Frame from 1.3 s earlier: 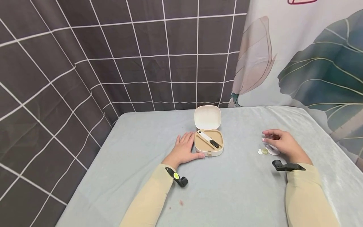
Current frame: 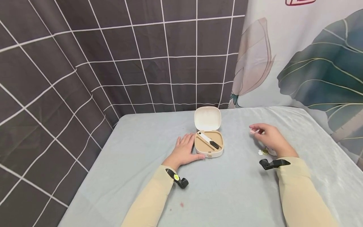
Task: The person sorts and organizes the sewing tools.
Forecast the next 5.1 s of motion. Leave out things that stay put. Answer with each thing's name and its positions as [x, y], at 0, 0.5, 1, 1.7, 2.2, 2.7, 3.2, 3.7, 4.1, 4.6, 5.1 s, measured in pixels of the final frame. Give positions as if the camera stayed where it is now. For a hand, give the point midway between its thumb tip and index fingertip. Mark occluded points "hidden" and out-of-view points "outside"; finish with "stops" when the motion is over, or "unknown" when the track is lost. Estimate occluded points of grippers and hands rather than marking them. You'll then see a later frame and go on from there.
small white seam ripper: [254, 131] [236, 126] [225, 126] [213, 130] [209, 134] hidden hidden hidden [211, 136] stops
right hand: [255, 131] [238, 125] [226, 125] [214, 129] [211, 132] [210, 135] [209, 135] [210, 134] [225, 124] [250, 129] [265, 143]

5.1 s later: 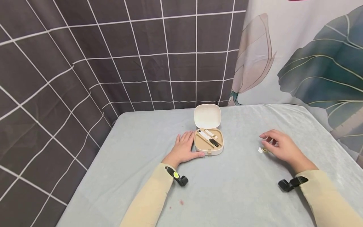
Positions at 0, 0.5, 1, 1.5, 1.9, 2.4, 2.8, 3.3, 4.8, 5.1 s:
gold thimble ring: [265, 150] [265, 150] [265, 149] [265, 149] [264, 144] [250, 135] [235, 132] [227, 131] [220, 137] [219, 137]
right hand: [265, 141] [267, 148] [266, 150] [266, 150] [265, 147] [251, 135] [236, 132] [227, 132] [220, 138] [220, 139]

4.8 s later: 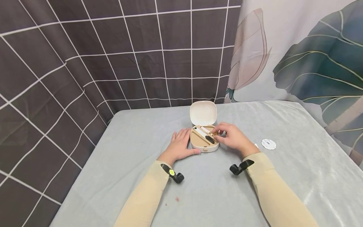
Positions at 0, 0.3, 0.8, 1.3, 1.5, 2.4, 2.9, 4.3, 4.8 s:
right hand: [216, 135] [216, 136] [216, 136] [216, 136] [216, 136] [233, 123] [251, 127] [261, 148] [259, 146]

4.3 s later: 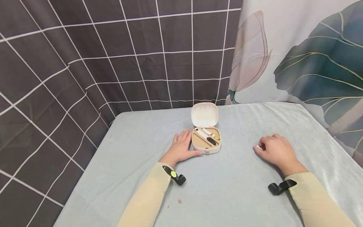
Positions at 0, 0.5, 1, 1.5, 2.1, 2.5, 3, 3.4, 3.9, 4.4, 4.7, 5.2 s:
small silver needle threader: [259, 148] [256, 145] [249, 136] [234, 129] [219, 127] [216, 127] [215, 129] [214, 130] [213, 131] [213, 132] [213, 133] [214, 134]
right hand: [262, 149] [261, 147] [253, 138] [238, 130] [224, 127] [220, 128] [219, 130] [219, 131] [218, 132] [218, 132] [218, 132] [225, 127]

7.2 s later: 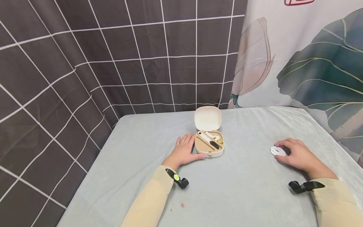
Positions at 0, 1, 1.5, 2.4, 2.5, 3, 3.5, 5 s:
round white needle dispenser: [278, 151] [257, 139] [231, 135] [210, 138] [208, 139] [204, 143] [203, 145] [202, 146]
right hand: [279, 152] [258, 140] [233, 136] [211, 139] [209, 140] [205, 144] [204, 143] [220, 119]

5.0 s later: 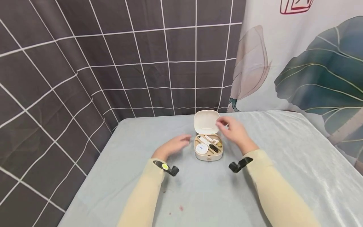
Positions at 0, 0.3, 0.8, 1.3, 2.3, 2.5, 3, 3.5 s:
left hand: [193, 139] [189, 121] [197, 121] [200, 123] stops
right hand: [219, 122] [228, 107] [220, 119] [218, 120] [217, 119] [217, 120] [217, 119] [218, 125]

